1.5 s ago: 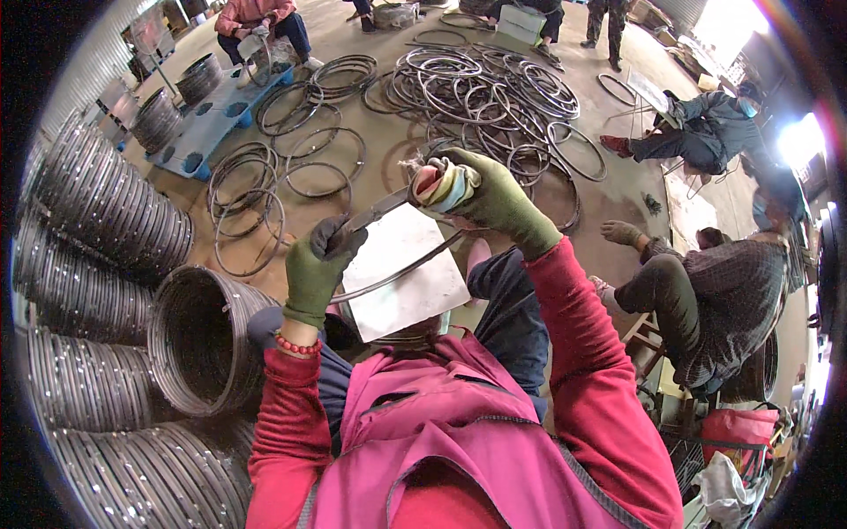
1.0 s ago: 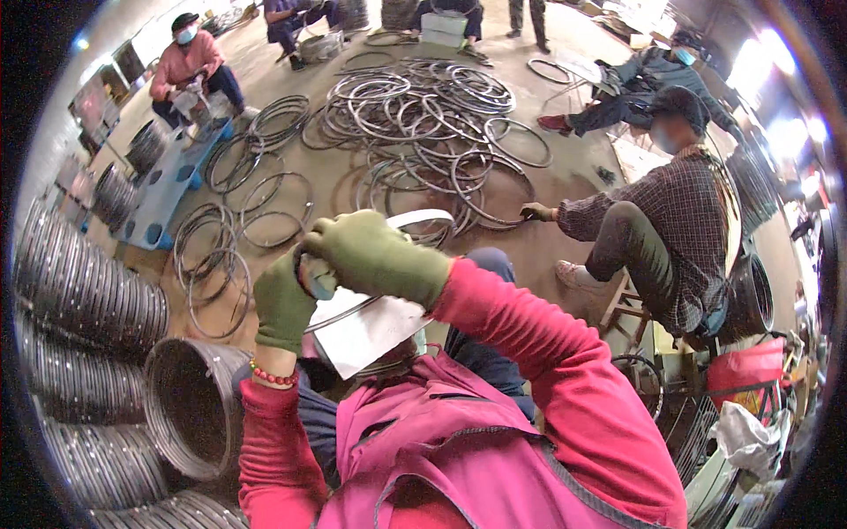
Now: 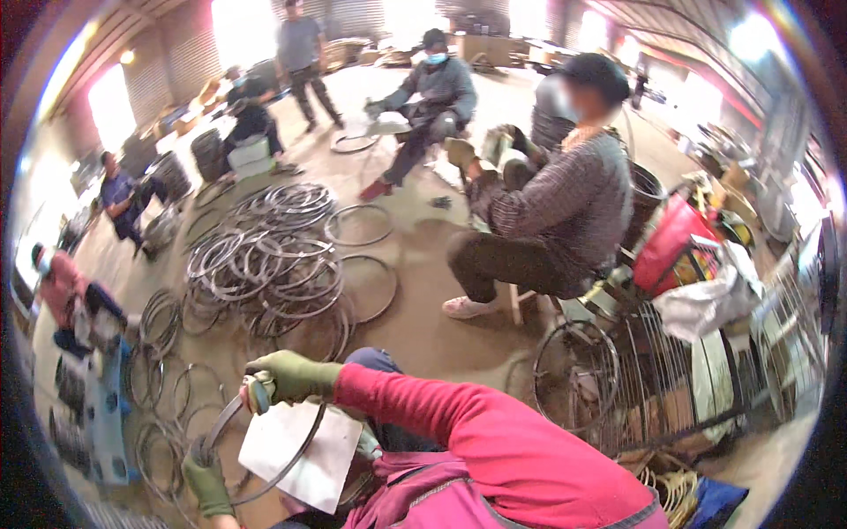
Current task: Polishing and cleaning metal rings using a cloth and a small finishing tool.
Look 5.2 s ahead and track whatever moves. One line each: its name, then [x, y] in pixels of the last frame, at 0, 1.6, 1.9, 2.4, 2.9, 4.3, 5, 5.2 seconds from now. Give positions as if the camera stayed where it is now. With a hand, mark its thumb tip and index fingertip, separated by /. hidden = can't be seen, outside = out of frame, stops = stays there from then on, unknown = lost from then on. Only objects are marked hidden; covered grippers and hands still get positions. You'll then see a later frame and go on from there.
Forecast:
metal ring: [262, 443] [254, 439] [247, 438] [246, 436] [238, 445] [246, 463] [254, 456] [256, 448]
multicolored polishing cloth: [257, 393] [269, 374] [268, 369] [260, 369] [251, 377] [289, 395] [296, 389] [284, 367]
left hand: [212, 446]/[204, 440] [224, 433]/[218, 430] [222, 434]/[218, 429] [218, 430]/[216, 430] [213, 448]/[204, 440] [216, 500]/[201, 487] [232, 494]/[195, 468] [218, 472]/[198, 453]
right hand: [260, 389]/[253, 387] [267, 379]/[254, 362] [263, 383]/[247, 369] [264, 381]/[244, 363] [232, 371]/[227, 372] [286, 414]/[271, 385] [288, 406]/[277, 381] [288, 377]/[278, 353]

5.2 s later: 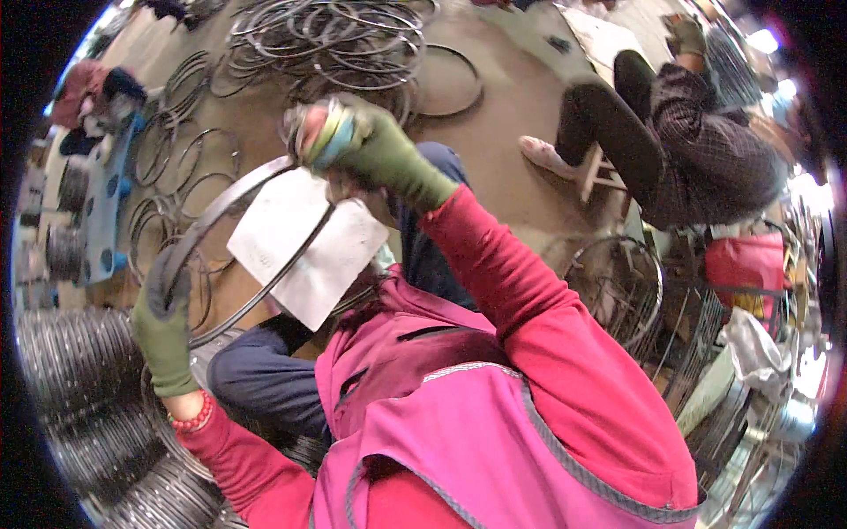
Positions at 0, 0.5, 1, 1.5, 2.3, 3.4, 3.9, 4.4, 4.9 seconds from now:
metal ring: [245, 251] [233, 234] [215, 227] [227, 219] [250, 200] [276, 199] [265, 211] [262, 203] [250, 225]
multicolored polishing cloth: [323, 135] [523, 194] [471, 219] [460, 212] [460, 212] [460, 212] [460, 212] [460, 212] hidden
steel wool scrubber: hidden [468, 264] [468, 264] [452, 272] [464, 115] [203, 142] [198, 152] [192, 206] [326, 90]
left hand: [185, 284]/[165, 254] [138, 269]/[133, 248] [116, 237]/[113, 221] [135, 208]/[128, 197] [180, 197]/[157, 205] [221, 178]/[198, 174] [213, 196]/[188, 193] [217, 210]/[189, 189] [205, 226]/[184, 205]
right hand: [326, 151]/[322, 112] [518, 181]/[516, 175] [486, 226]/[492, 228] [453, 281]/[455, 276] [479, 128]/[473, 124] [223, 172]/[211, 117] [202, 177]/[195, 119] [213, 231]/[190, 157] [382, 106]/[367, 89]

